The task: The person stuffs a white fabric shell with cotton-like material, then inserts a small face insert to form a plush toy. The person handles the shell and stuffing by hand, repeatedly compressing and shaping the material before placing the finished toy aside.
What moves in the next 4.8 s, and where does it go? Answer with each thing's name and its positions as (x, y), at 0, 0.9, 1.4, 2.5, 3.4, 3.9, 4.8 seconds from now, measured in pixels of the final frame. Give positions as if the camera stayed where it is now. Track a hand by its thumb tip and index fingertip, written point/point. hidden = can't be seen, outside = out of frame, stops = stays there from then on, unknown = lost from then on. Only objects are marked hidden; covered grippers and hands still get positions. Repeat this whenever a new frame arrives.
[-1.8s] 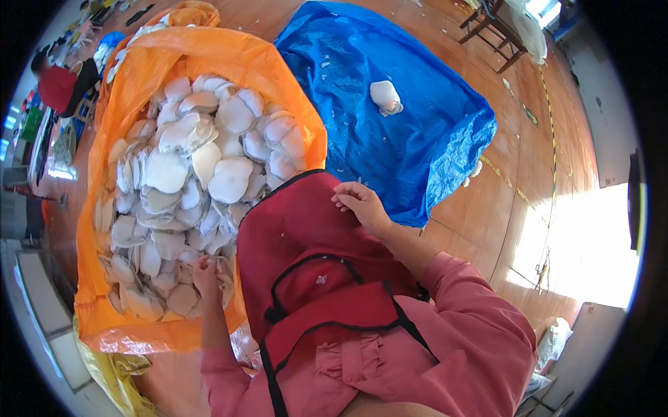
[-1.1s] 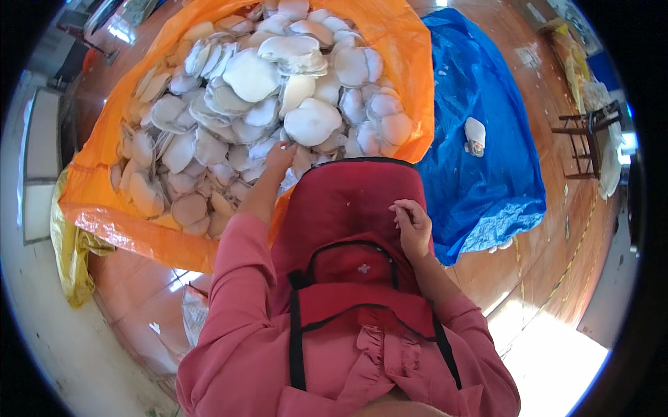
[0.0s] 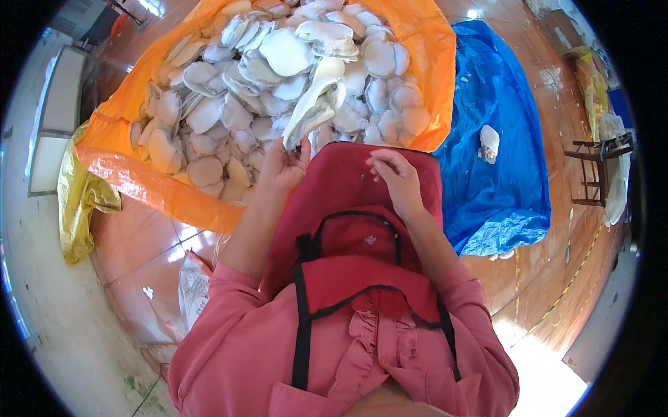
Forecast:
white fabric plush toy shell: (311, 109) (315, 178) (316, 187) (330, 233) (337, 234) (351, 238) (359, 226)
left hand: (284, 133)/(294, 129) (293, 188)/(293, 179) (300, 198)/(291, 180) (317, 198)/(315, 192) (317, 194)/(318, 197) (324, 226)/(332, 205) (333, 196)/(335, 195)
right hand: (377, 163)/(372, 155) (345, 178)/(342, 169) (348, 187)/(339, 181) (344, 210)/(337, 195) (351, 213)/(346, 193) (359, 210)/(346, 203) (346, 221)/(338, 200)

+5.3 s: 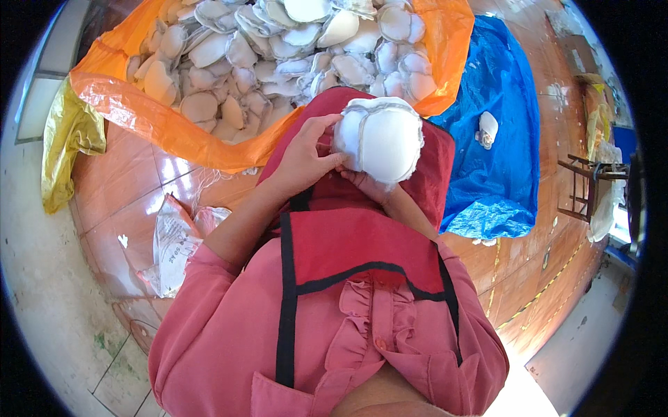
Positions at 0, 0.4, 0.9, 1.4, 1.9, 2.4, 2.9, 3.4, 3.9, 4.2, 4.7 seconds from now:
white fabric plush toy shell: (379, 140) (363, 121) (339, 136) (317, 151) (315, 165) (318, 173) (315, 172) (315, 169) (318, 174) (319, 180) (321, 172)
left hand: (345, 155)/(341, 118) (342, 161)/(342, 106) (322, 126)/(319, 100) (313, 116)/(314, 111) (307, 121)/(305, 121) (328, 137)/(314, 135) (321, 130)/(314, 130) (312, 128)/(307, 133) (321, 139)/(317, 138) (331, 140)/(328, 138) (325, 128)/(326, 121)
right hand: (376, 139)/(351, 134) (367, 140)/(345, 160) (365, 144)/(352, 149) (346, 133)/(350, 128) (342, 151)/(339, 157) (331, 148)/(331, 144) (329, 159)/(329, 140) (339, 153)/(330, 149) (329, 152)/(329, 148) (329, 162)/(333, 165) (337, 159)/(331, 152)

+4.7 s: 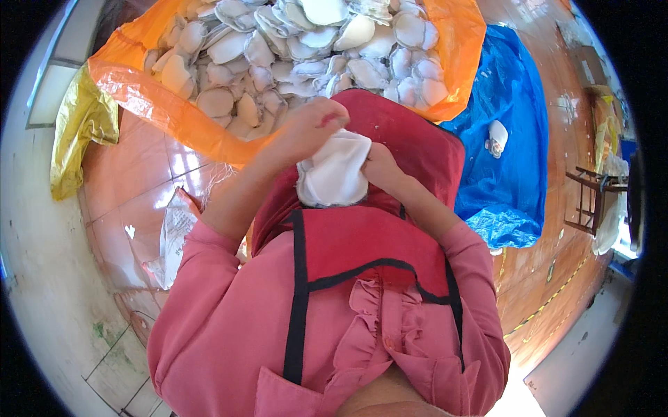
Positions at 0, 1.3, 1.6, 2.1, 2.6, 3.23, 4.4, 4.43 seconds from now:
white fabric plush toy shell: (334, 170) (365, 172) (365, 163) (365, 164) (365, 156) (357, 152) (342, 149) (342, 149)
left hand: (340, 126)/(341, 120) (345, 160)/(344, 148) (346, 156)/(341, 145) (343, 156)/(347, 139) (333, 165)/(350, 146) (324, 161)/(342, 144) (324, 140)/(321, 130) (325, 141)/(322, 131)
right hand: (350, 158)/(344, 151) (367, 166)/(357, 152) (374, 147)/(360, 140) (362, 164)/(361, 138) (374, 160)/(374, 144) (372, 150)/(372, 131) (357, 131)/(343, 127) (357, 130)/(344, 127)

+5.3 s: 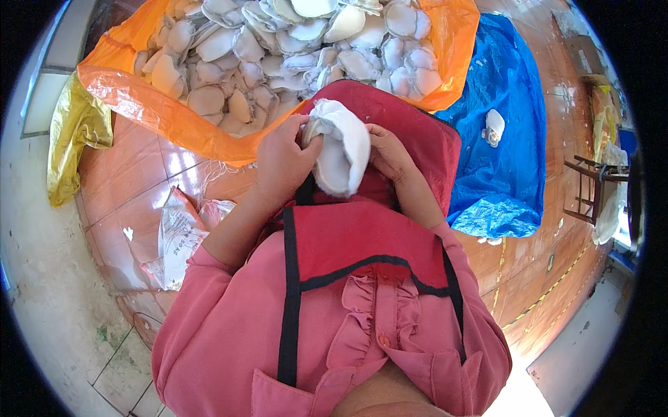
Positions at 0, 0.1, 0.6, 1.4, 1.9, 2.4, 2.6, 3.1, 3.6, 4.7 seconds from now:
white fabric plush toy shell: (337, 147) (334, 148) (338, 149) (335, 152) (334, 152) (334, 150) (334, 151) (334, 152) (335, 153) (319, 147)
left hand: (318, 138)/(307, 121) (317, 139)/(306, 120) (322, 140)/(311, 120) (325, 142)/(333, 132) (321, 150)/(333, 140) (315, 153)/(331, 144) (317, 151)/(332, 140) (318, 150)/(328, 140) (318, 150)/(326, 143) (330, 131)/(318, 126)
right hand: (361, 131)/(355, 129) (368, 124)/(365, 122) (352, 138)/(356, 133) (337, 153)/(349, 149) (342, 139)/(341, 147) (344, 131)/(341, 139) (341, 133)/(338, 141) (339, 135)/(336, 143) (336, 139)/(338, 138) (333, 141)/(331, 141)

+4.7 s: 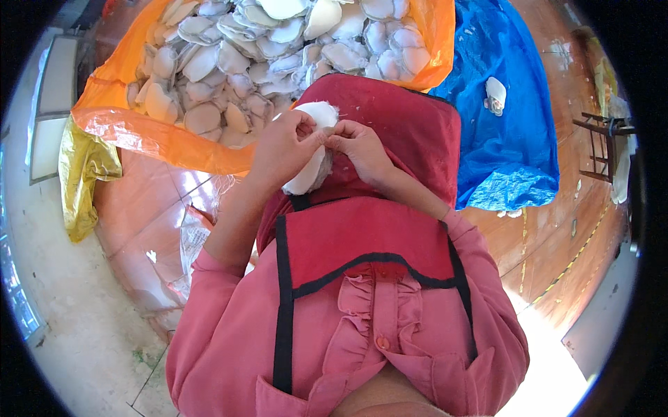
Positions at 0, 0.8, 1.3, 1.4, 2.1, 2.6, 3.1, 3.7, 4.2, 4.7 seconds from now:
white fabric plush toy shell: (312, 147) (307, 153) (306, 152) (305, 153) (305, 151) (309, 148) (306, 130) (299, 137) (305, 157) (319, 166)
left hand: (320, 129)/(308, 126) (314, 127)/(312, 134) (315, 125)/(313, 136) (315, 126)/(313, 137) (321, 148)/(310, 145) (302, 131)/(296, 128) (299, 159)/(303, 139) (309, 145)/(293, 126) (305, 136)/(301, 120) (312, 158)/(315, 143)
right hand: (325, 138)/(324, 138) (317, 146)/(321, 150) (321, 143)/(317, 151) (320, 145)/(316, 153) (322, 148)/(323, 153) (324, 148)/(329, 150) (317, 146)/(320, 150) (335, 132)/(330, 134) (332, 128)/(322, 123) (339, 129)/(337, 133)

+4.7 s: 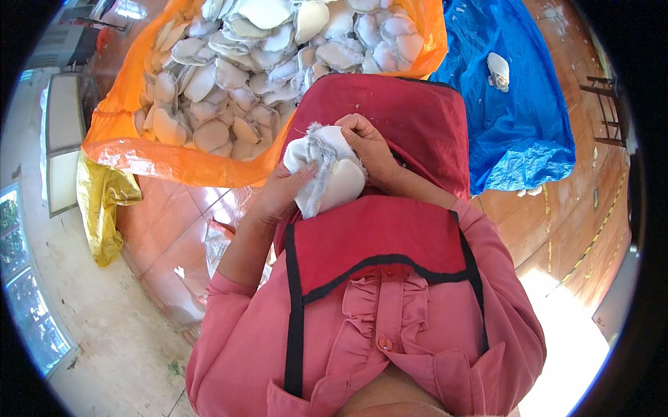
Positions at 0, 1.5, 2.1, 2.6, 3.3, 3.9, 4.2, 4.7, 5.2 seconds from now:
white fabric plush toy shell: (325, 170) (329, 131) (316, 109) (321, 117) (312, 120) (320, 138) (333, 154) (329, 152) (325, 156)
left hand: (314, 163)/(317, 148) (322, 140)/(312, 124) (303, 110)/(308, 122) (308, 127)/(314, 125) (282, 131)/(305, 121) (305, 174)/(299, 168) (307, 179)/(309, 174) (297, 164)/(306, 147) (299, 164)/(306, 147)
right hand: (339, 131)/(338, 135) (338, 121)/(336, 91) (354, 104)/(347, 91) (343, 120)/(332, 108) (327, 139)/(320, 131) (381, 113)/(369, 113) (333, 143)/(328, 130) (329, 136)/(331, 129) (336, 150)/(320, 145)

